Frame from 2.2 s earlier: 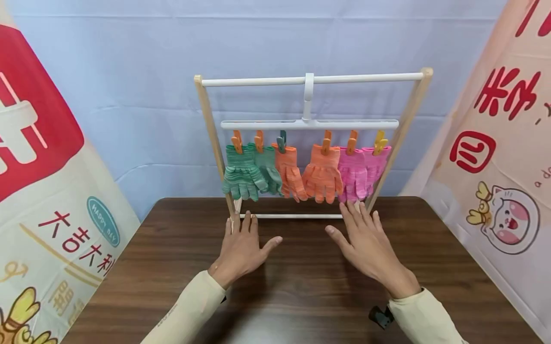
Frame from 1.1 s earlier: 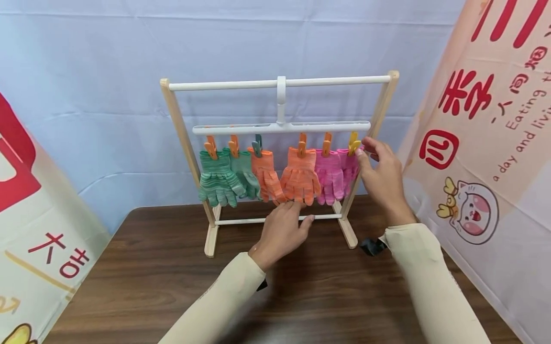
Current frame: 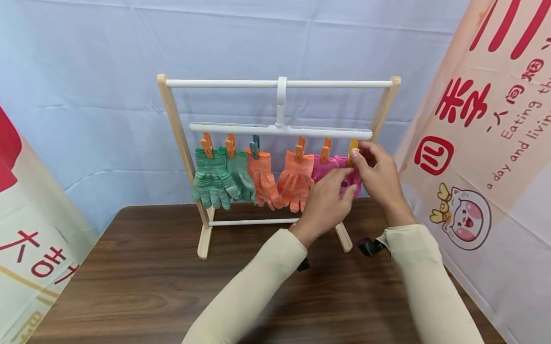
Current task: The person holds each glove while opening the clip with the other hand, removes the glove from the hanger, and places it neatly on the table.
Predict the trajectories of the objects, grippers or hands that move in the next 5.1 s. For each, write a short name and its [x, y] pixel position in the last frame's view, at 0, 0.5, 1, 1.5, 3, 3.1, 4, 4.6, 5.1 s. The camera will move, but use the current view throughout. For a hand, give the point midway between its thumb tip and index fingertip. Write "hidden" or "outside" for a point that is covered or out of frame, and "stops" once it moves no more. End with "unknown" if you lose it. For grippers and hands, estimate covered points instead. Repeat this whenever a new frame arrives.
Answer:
pink knit glove: [351, 178] [350, 176] [354, 183] [352, 188] [312, 214] [306, 215] [251, 226] [224, 230] [205, 235]
left hand: [359, 178] [343, 172] [346, 178] [347, 181] [315, 206] [311, 207] [258, 216] [229, 220] [208, 224]

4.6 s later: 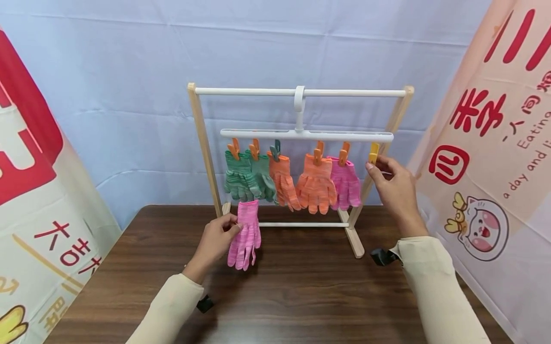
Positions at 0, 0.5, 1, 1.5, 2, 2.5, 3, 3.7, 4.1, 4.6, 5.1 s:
pink knit glove: [246, 233] [230, 237] [212, 243] [204, 245] [204, 247] [202, 246] [201, 248] stops
left hand: [248, 224] [228, 228] [209, 232] [199, 232] [200, 232] [197, 233] [197, 234] [214, 226] [253, 225] [321, 218] [349, 203]
right hand: [376, 160] [377, 162] [375, 165] [373, 166] [375, 169] [373, 170] [368, 170] [359, 164] [352, 161] stops

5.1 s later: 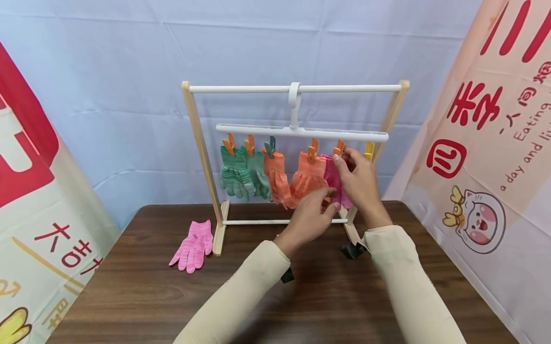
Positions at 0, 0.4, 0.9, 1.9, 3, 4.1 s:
pink knit glove: [334, 181] [334, 181] [332, 183] [335, 189] [334, 193] [299, 207]
left hand: [344, 197] [340, 186] [329, 185] [331, 178] [332, 182] [301, 196]

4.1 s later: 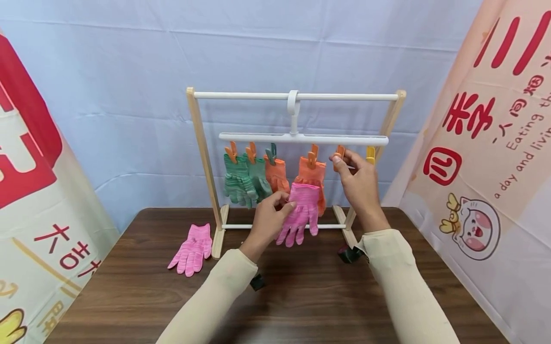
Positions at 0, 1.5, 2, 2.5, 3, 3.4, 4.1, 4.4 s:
pink knit glove: [301, 212] [250, 220] [230, 225] [212, 225] [196, 230] [182, 234] [165, 240] [166, 243]
left hand: [301, 202] [250, 208] [231, 211] [212, 214] [196, 217] [180, 220] [163, 225] [163, 228]
right hand: [340, 155] [341, 160] [341, 163] [340, 163] [341, 165] stops

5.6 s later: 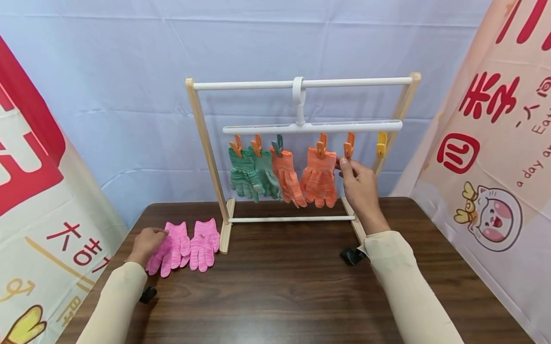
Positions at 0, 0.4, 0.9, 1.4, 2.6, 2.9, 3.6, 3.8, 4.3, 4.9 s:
orange knit glove: [319, 177] [319, 177] [319, 177] [319, 177] [317, 180] [317, 183] [315, 190] [310, 197] [293, 211] [278, 221]
left hand: [172, 231] [179, 223] [224, 217] [275, 209] [315, 165] [317, 167] [313, 171] [310, 175] [294, 189] [278, 198]
right hand: [345, 159] [339, 155] [337, 154] [332, 150] [328, 146] [327, 142] [324, 140] stops

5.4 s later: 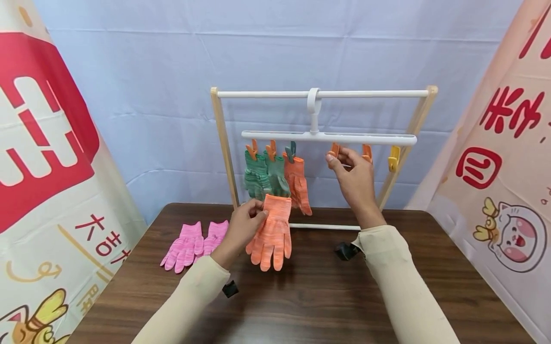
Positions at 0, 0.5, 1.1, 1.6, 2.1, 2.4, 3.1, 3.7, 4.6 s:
orange knit glove: [272, 232] [253, 245] [233, 265] [222, 284] [209, 299] [209, 302] [208, 311] stops
left hand: [274, 210] [254, 224] [235, 242] [224, 259] [212, 273] unknown
right hand: [337, 152] [336, 155] [335, 158] [334, 161] [333, 161] [334, 162] [334, 164] [330, 168] [300, 155]

